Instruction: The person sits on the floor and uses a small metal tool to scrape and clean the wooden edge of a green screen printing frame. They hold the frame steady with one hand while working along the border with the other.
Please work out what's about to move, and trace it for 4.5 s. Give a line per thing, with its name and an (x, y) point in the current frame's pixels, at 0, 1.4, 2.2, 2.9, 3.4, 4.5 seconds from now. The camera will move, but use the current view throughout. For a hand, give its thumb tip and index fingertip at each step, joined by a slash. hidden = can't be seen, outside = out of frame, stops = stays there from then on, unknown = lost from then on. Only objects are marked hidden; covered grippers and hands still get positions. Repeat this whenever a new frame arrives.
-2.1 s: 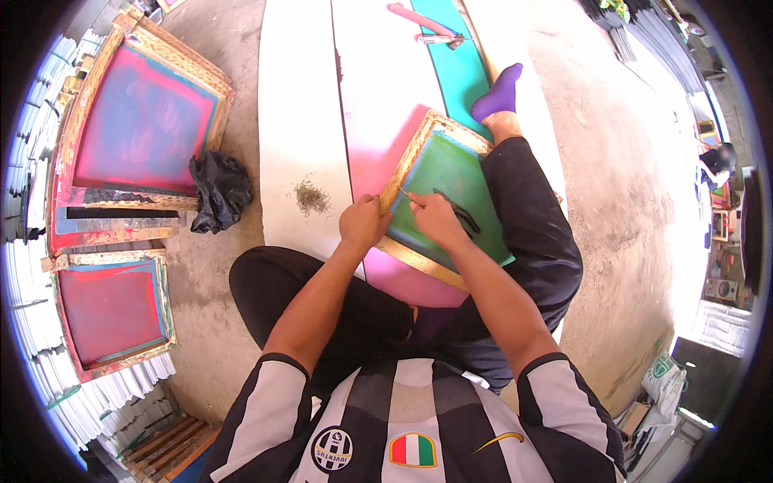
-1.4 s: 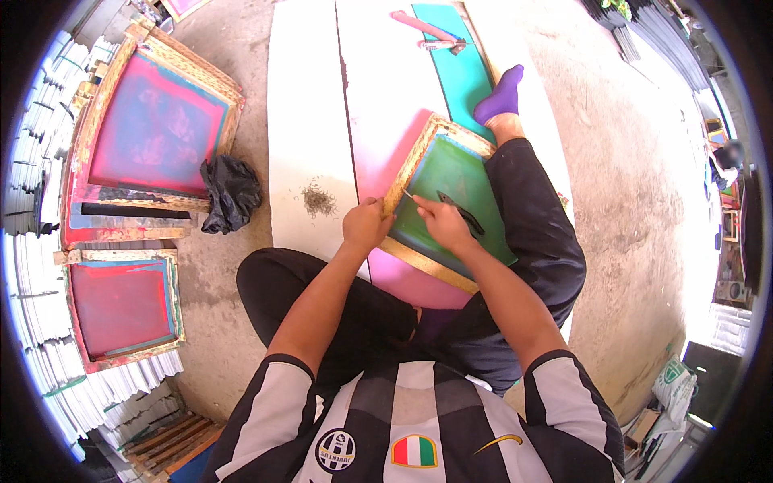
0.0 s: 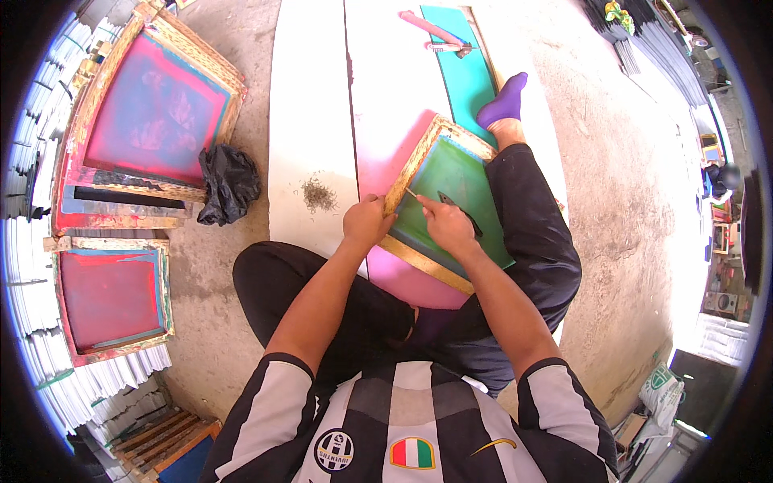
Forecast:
left hand: (393, 217)/(385, 203) (392, 216)/(383, 206) (392, 179)/(388, 178) (385, 172)/(380, 175) (392, 179)/(385, 177) (389, 181)/(384, 185)

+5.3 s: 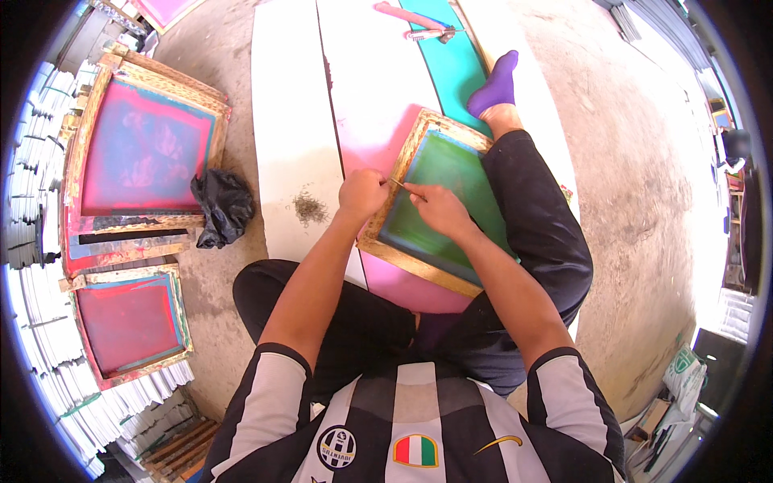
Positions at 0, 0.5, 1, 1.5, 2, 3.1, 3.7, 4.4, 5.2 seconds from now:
right hand: (412, 197)/(406, 185) (415, 201)/(408, 190) (421, 194)/(407, 187) (418, 198)/(406, 189) (423, 199)/(408, 187) (423, 194)/(409, 186) (426, 186)/(413, 176) (424, 194)/(414, 182) (419, 190)/(409, 180)

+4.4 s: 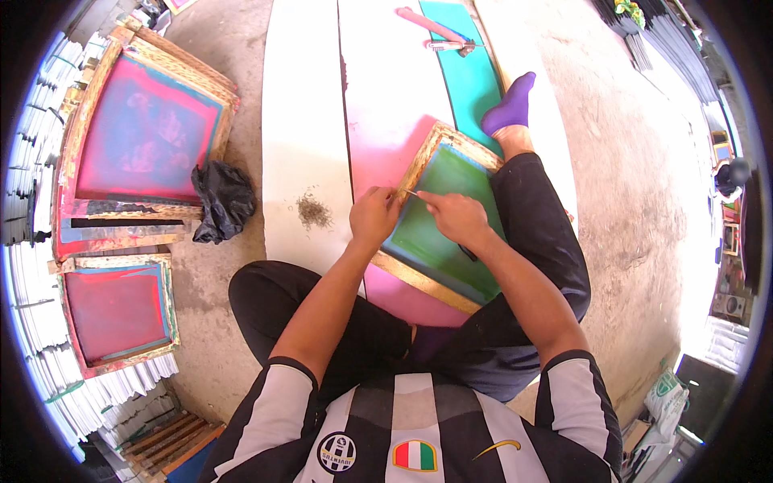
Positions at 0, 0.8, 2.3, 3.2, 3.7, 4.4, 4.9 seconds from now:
left hand: (399, 199)/(393, 194) (396, 205)/(394, 193) (395, 207)/(396, 197) (394, 209)/(390, 198) (394, 208)/(394, 197) (391, 217)/(387, 204) (388, 231)/(378, 212)

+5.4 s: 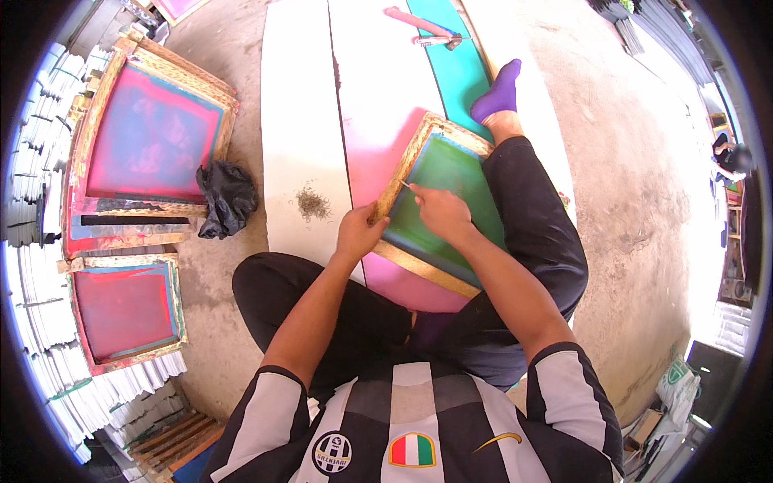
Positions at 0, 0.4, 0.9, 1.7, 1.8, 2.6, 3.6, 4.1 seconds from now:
left hand: (387, 221)/(375, 204) (386, 219)/(374, 202) (385, 218)/(376, 202) (382, 218)/(371, 201) (381, 218)/(370, 201) (390, 207)/(380, 185) (401, 209)/(387, 189) (398, 210)/(386, 191)

